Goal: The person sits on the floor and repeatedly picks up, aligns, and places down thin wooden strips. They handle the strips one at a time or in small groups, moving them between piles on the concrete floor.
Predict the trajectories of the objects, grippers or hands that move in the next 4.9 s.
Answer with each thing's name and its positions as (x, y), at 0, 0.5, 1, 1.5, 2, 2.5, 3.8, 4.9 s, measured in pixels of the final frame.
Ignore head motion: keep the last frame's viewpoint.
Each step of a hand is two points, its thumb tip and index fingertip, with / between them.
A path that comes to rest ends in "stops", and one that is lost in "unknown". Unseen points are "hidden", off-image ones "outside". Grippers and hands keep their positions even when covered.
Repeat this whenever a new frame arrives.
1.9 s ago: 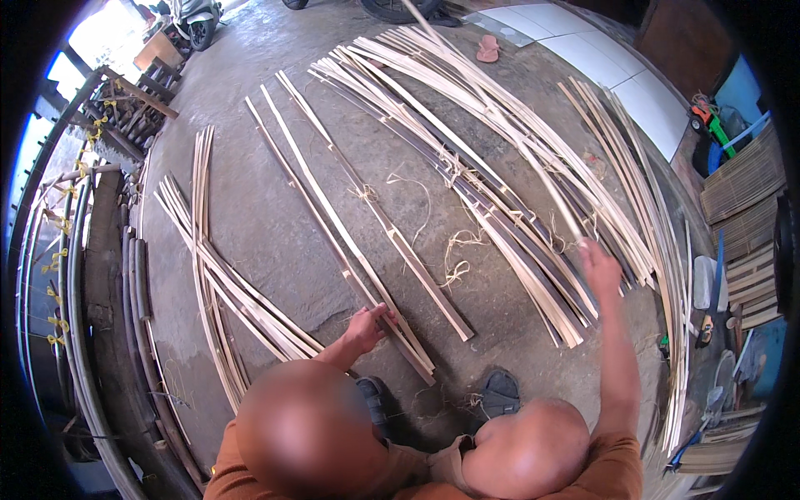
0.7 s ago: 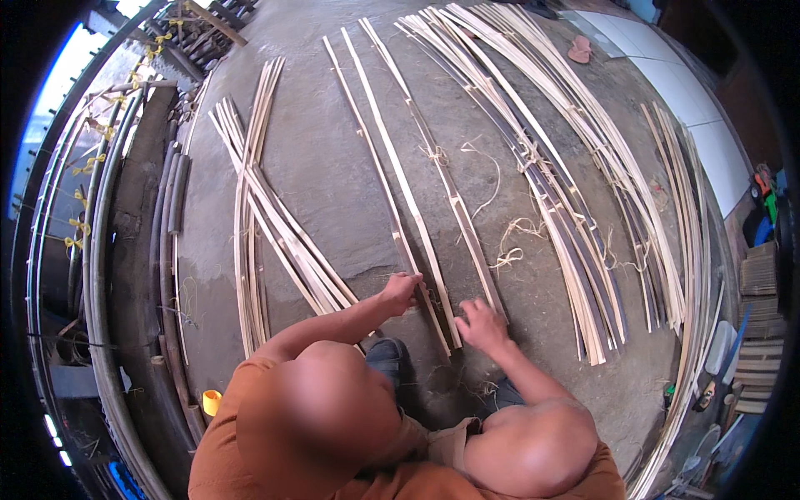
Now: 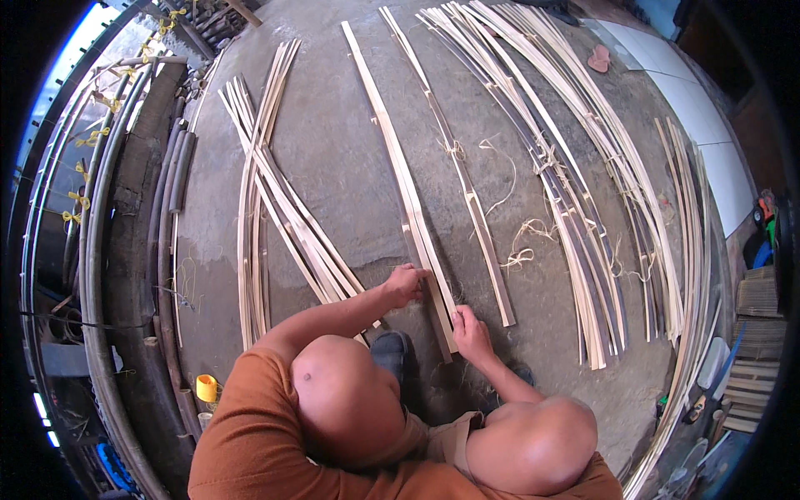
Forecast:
dark bamboo strip: (400, 204) (401, 207) (399, 199) (401, 204) (390, 191) (268, 158) (298, 217) hidden
pale bamboo strip: (409, 200) (410, 205) (410, 197) (413, 203) (401, 188) (400, 171) (244, 201) hidden
pale bamboo strip: (416, 197) (420, 203) (423, 196) (429, 205) (402, 188) (394, 170) (290, 157) hidden
left hand: (429, 271)/(425, 273) (429, 269)/(427, 271) (423, 254)/(426, 255) (424, 254)/(426, 256) (415, 247)/(418, 251) (302, 220)/(306, 218) (230, 264)/(231, 267) (414, 219)/(413, 214)
right hand: (456, 314)/(458, 311) (454, 313)/(451, 317) (448, 320)/(443, 319) (447, 319)/(442, 320) (447, 318)/(445, 319) (450, 319)/(449, 321) (404, 322)/(412, 330) (487, 314)/(496, 302)

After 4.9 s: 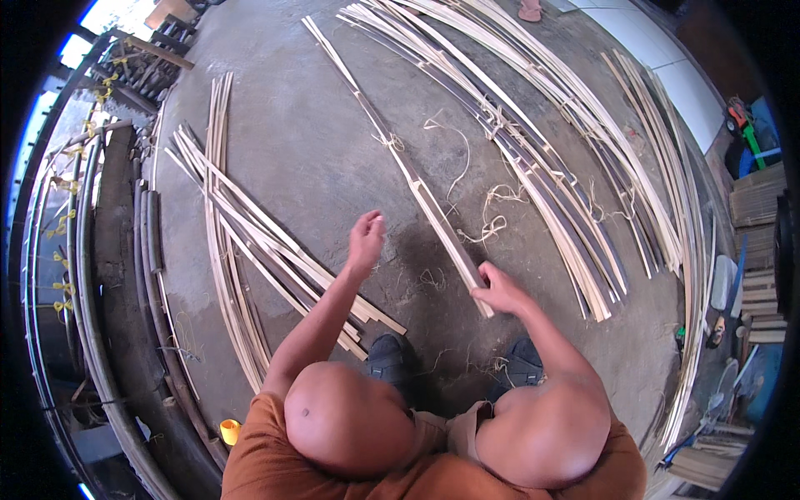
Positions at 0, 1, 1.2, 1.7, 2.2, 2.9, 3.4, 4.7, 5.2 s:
small bundle of bamboo strips: (410, 175) (458, 237) (456, 235) (445, 233) (430, 246) (416, 245) (424, 246) (413, 231) (403, 222)
bamboo fibre tie: (391, 141) (460, 235) (460, 234) (462, 254) (448, 269) (447, 284) (457, 287) (476, 283) hidden
left hand: (377, 218)/(376, 213) (488, 282)/(474, 269) (489, 282)/(475, 269) (425, 222)/(424, 222) (421, 222)/(418, 225) (409, 226)/(408, 231) (420, 225)/(418, 230) (427, 228)/(419, 230) (418, 223)/(409, 223)
right hand: (474, 293)/(481, 279) (459, 240)/(467, 232) (461, 236)/(467, 234) (461, 253)/(465, 253) (452, 272)/(458, 270) (450, 288)/(461, 292) (461, 298)/(463, 307) (481, 273)/(485, 276) (452, 300)/(455, 299)

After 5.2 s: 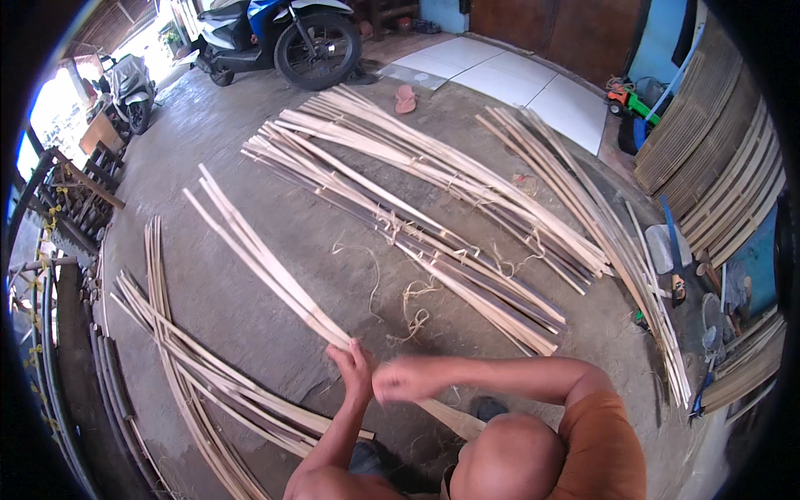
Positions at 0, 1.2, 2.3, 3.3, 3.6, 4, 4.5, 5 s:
small bundle of bamboo strips: (342, 341) (307, 318) hidden hidden hidden hidden hidden hidden
dark bamboo strip: hidden hidden (304, 337) (324, 327) stops
pale bamboo strip: hidden hidden (308, 340) (306, 340) (304, 340) (300, 348) (302, 351) (290, 347)
left hand: (353, 340)/(346, 342) (271, 294)/(284, 290) (344, 365)/(355, 367) (362, 373)/(355, 375) (357, 375)/(346, 372) (333, 370)/(333, 368) stops
right hand: (398, 397)/(402, 395) (440, 424)/(440, 418) (388, 385)/(387, 379) (397, 376)/(394, 367) (396, 387)/(393, 377) (388, 397)/(393, 404) (383, 405)/(379, 403) (382, 397)/(380, 392)

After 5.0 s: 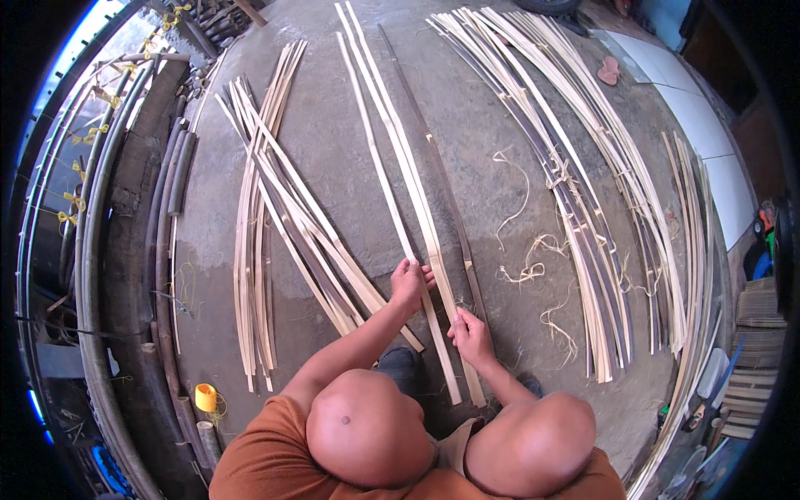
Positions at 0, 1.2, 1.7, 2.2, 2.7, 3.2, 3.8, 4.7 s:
dark bamboo strip: (455, 215) (455, 215) (455, 215) (455, 215) (449, 209) (298, 238) hidden hidden
pale bamboo strip: (430, 219) (432, 222) (425, 219) (424, 215) (418, 210) (418, 210) (428, 212) (313, 200)
left hand: (416, 260)/(421, 259) (431, 273)/(432, 277) (432, 273)/(431, 277) (429, 268)/(431, 267) (439, 262)/(428, 251) (300, 217)/(301, 218) (255, 257)/(247, 256) (365, 258)/(371, 256)
right hand: (456, 317)/(454, 310) (463, 318)/(462, 316) (452, 320)/(458, 317) (458, 314)/(460, 313) (484, 310)/(492, 302) (455, 316)/(459, 301) (465, 332)/(476, 319) (442, 318)/(447, 303)

